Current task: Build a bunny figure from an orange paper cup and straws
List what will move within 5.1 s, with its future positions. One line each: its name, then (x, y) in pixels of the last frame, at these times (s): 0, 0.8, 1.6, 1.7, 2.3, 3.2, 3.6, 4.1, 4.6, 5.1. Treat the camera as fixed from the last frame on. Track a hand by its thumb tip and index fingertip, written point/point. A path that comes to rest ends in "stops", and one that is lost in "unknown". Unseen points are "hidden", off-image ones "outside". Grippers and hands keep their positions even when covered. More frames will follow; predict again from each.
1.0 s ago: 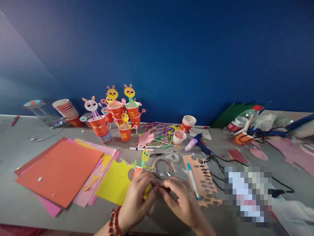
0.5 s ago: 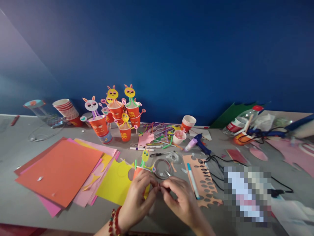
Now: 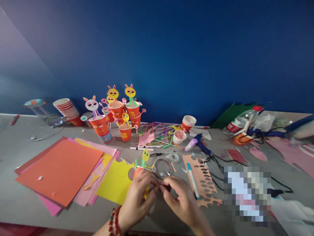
left hand: (156, 187)/(158, 191) (156, 185)/(157, 191) (156, 183)/(157, 189) (156, 183)/(157, 189) (157, 186)/(157, 191) (157, 184)/(155, 190) (157, 185)/(156, 188) (158, 183)/(156, 190) (155, 180)/(154, 186) (142, 172)/(141, 166)
right hand: (164, 185)/(163, 192) (163, 185)/(162, 192) (164, 187)/(160, 191) (164, 186)/(161, 190) (165, 186)/(163, 192) (171, 190)/(167, 188) (167, 188)/(164, 191) (161, 185)/(164, 188) (160, 184)/(163, 189) (162, 180)/(164, 186)

